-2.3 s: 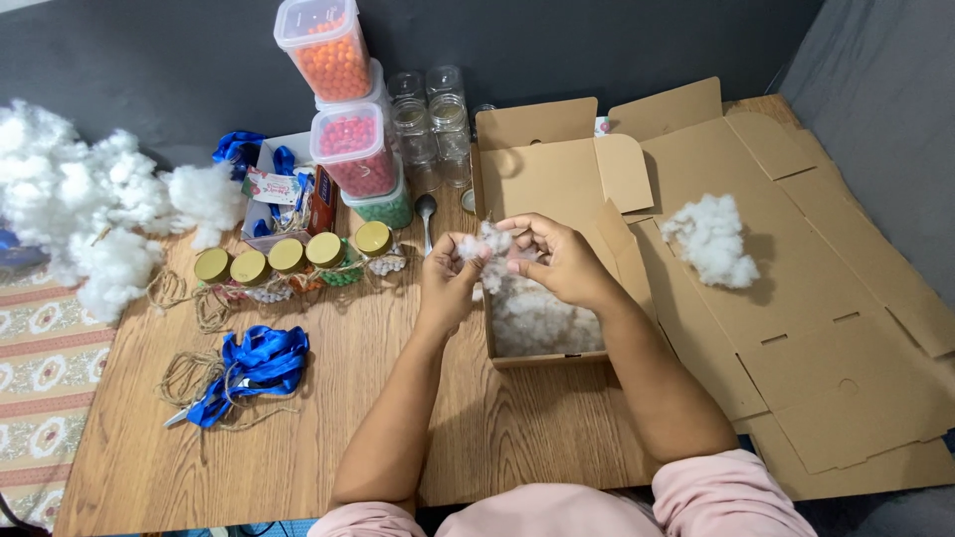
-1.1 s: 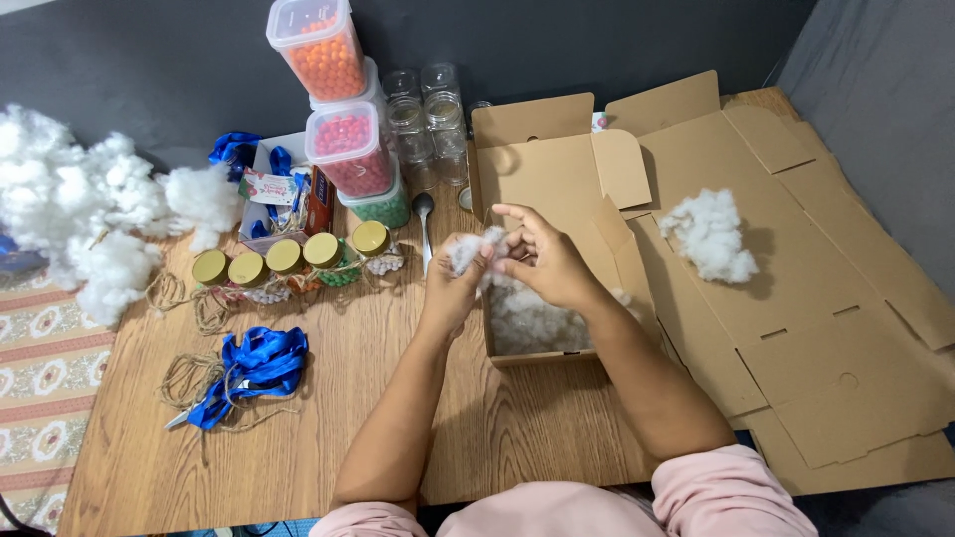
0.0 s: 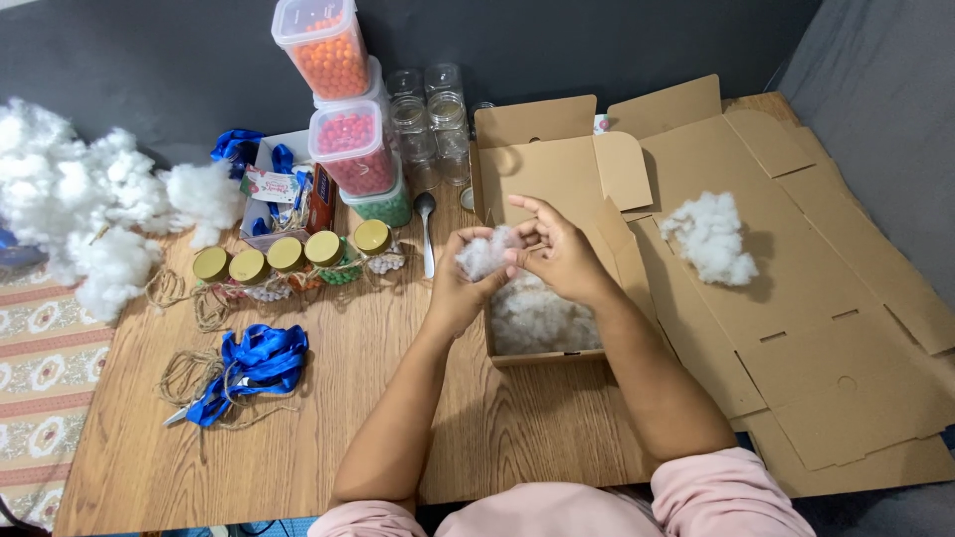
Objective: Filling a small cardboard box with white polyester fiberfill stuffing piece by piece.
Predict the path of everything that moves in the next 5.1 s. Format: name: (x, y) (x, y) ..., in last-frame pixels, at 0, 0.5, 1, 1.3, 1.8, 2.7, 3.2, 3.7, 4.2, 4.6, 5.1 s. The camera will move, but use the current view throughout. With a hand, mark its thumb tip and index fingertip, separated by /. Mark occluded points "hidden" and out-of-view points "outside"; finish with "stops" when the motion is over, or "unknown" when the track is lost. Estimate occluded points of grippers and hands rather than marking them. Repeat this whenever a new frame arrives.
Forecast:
white fiberfill tuft: (486, 254) (485, 252) (484, 261) (488, 256) (488, 257) (501, 243) (503, 244) (504, 256) (514, 244) stops
left hand: (513, 268)/(484, 228) (505, 255)/(493, 241) (514, 263)/(503, 263) (511, 259)/(503, 250) (498, 249)/(498, 250) (503, 256)/(490, 235) (502, 256)/(491, 235) (487, 250)/(486, 248) (500, 251)/(493, 241) (490, 246)/(484, 238) (498, 255)/(484, 231)

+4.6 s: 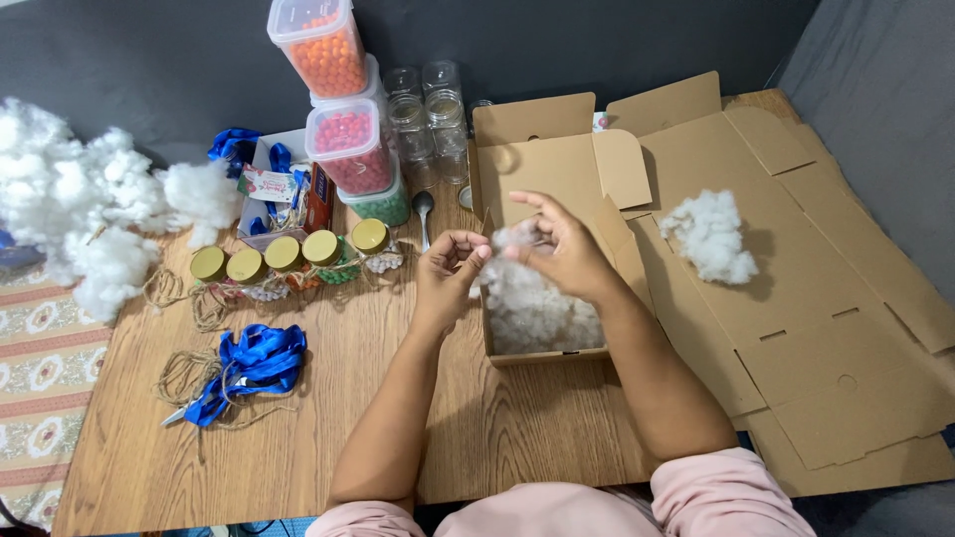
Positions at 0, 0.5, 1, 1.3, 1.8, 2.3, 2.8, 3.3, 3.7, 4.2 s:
white fiberfill tuft: (513, 242) (517, 248) (522, 243) (523, 250) (551, 234) (578, 273) hidden hidden hidden hidden
left hand: (489, 244)/(483, 237) (497, 254)/(482, 229) (487, 247)/(473, 221) (503, 258)/(498, 246) (518, 272)/(521, 249) (555, 297)/(567, 275) (566, 331)/(573, 295) (549, 322)/(544, 273) (526, 289)/(536, 254) (468, 303)/(465, 267)
right hand: (516, 256)/(523, 193) (502, 260)/(503, 197) (525, 248)/(522, 193) (499, 261)/(492, 212) (560, 212)/(553, 200) (595, 264)/(593, 255) (599, 275)/(591, 274) (606, 320)/(572, 274) (591, 305)/(574, 286) (552, 292)/(535, 279)

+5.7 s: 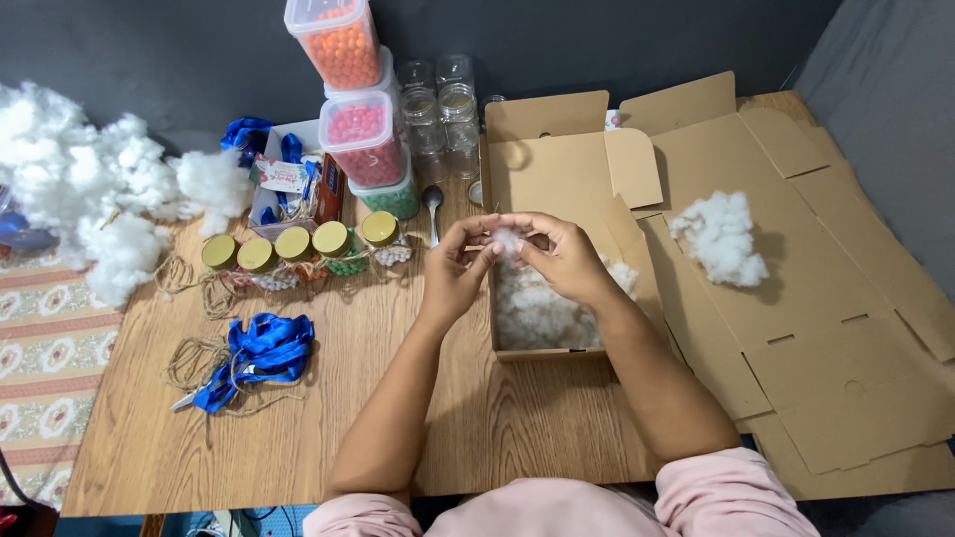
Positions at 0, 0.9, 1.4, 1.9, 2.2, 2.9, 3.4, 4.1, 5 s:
left hand: (500, 245)/(493, 215) (492, 254)/(469, 211) (515, 256)/(487, 216) (513, 256)/(481, 212) (506, 256)/(471, 210) (502, 257)/(479, 213) (502, 254)/(482, 218) stops
right hand: (512, 243)/(497, 212) (538, 226)/(533, 202) (512, 240)/(513, 229) (510, 249)/(510, 241) (520, 236)/(519, 227) (529, 230)/(526, 232) (519, 253)/(517, 208) (534, 241)/(531, 211) (507, 271)/(517, 202)

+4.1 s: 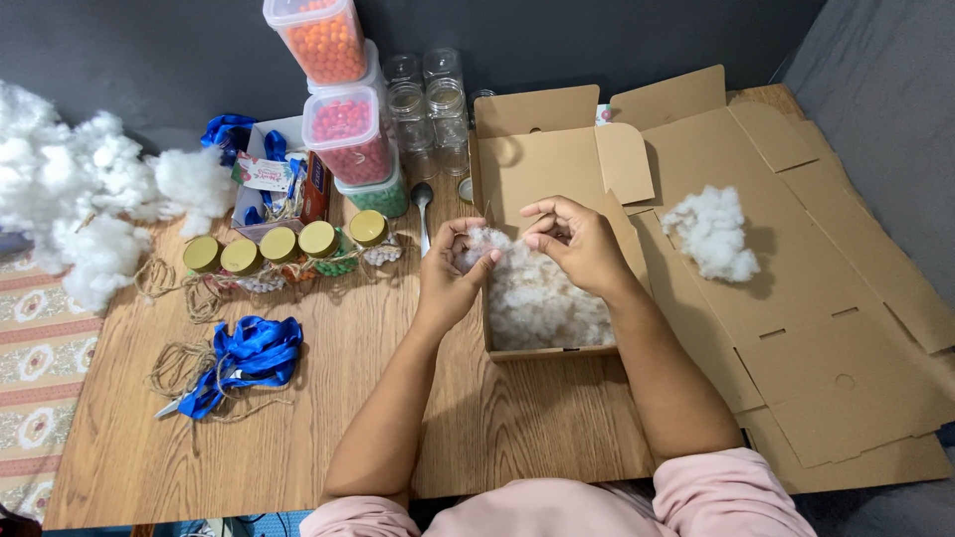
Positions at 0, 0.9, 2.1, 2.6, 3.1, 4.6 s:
white fiberfill tuft: (486, 246) (495, 247) (518, 243) (516, 245) (537, 222) (526, 290)
left hand: (497, 252)/(479, 218) (496, 245)/(480, 221) (484, 240)/(466, 213) (489, 249)/(464, 216) (503, 255)/(496, 230) (528, 338)/(527, 330)
right hand: (527, 240)/(524, 209) (500, 271)/(509, 200) (511, 266)/(508, 204) (510, 267)/(502, 207) (532, 235)/(528, 197) (538, 324)/(518, 281)

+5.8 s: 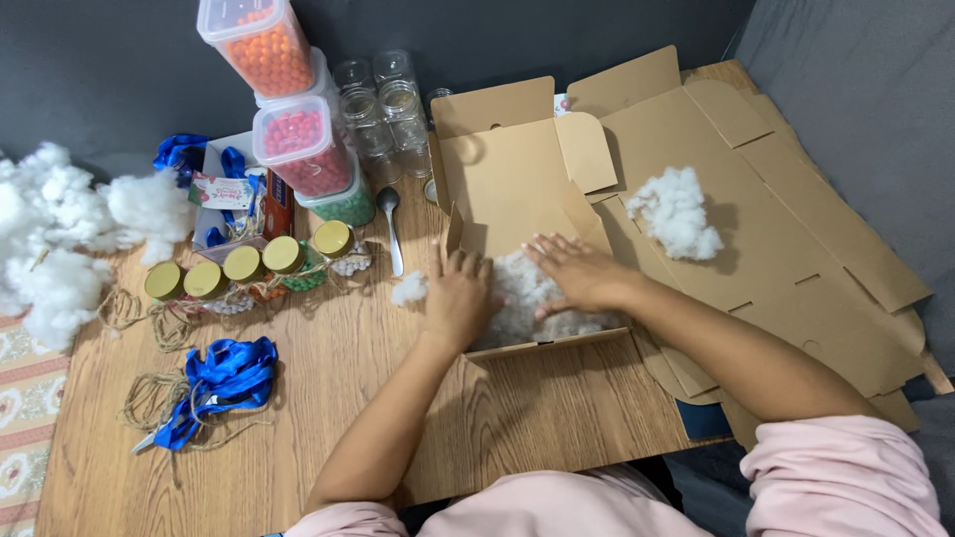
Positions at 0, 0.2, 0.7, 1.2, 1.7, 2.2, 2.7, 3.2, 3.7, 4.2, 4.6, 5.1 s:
small white fiberfill tuft: (409, 288) (408, 282) (406, 268) (415, 278) (483, 226) (445, 274) (438, 275) (433, 270) (439, 273) (438, 278) (431, 274) (425, 274)
left hand: (505, 309)/(487, 267) (452, 275)/(438, 242) (421, 273)/(409, 257) (431, 282)/(424, 273) (419, 279)/(404, 283) (445, 284)/(434, 252) (432, 274)/(426, 266) (433, 271)/(413, 255) (441, 277)/(436, 259) (439, 275)/(436, 280) (427, 272)/(427, 279) (420, 271)/(420, 274)
right hand: (534, 323)/(528, 250) (559, 265)/(552, 212) (493, 268)/(473, 241) (435, 294)/(420, 281) (487, 234)/(480, 215) (450, 282)/(441, 252) (439, 288)/(432, 261) (452, 254)/(447, 240) (456, 270)/(448, 263) (442, 276)/(434, 262) (454, 262)/(446, 238) (462, 252)/(453, 224)

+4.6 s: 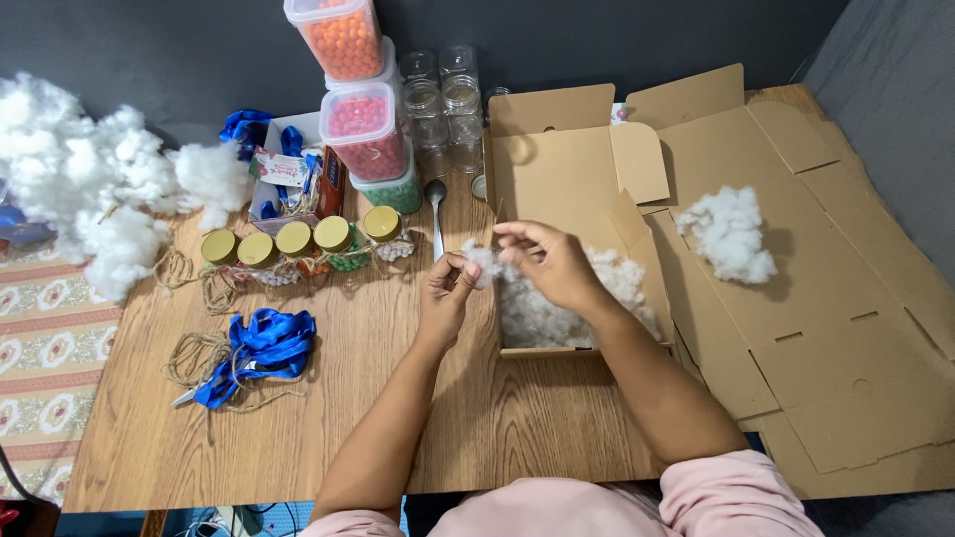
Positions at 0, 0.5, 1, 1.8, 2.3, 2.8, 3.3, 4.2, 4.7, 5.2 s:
left hand: (476, 263)/(475, 270) (468, 261)/(467, 264) (497, 270)/(485, 263) (490, 273)/(482, 260) (493, 273)/(471, 250) (494, 276)/(477, 253) (495, 275)/(484, 251) (487, 269)/(484, 266) stops
right hand: (506, 255)/(500, 230) (514, 246)/(509, 218) (493, 268)/(486, 235) (505, 275)/(493, 236) (491, 279)/(487, 231) (503, 277)/(487, 231) (503, 275)/(496, 226) (508, 253)/(502, 220) (504, 274)/(491, 237) (494, 287)/(482, 241)

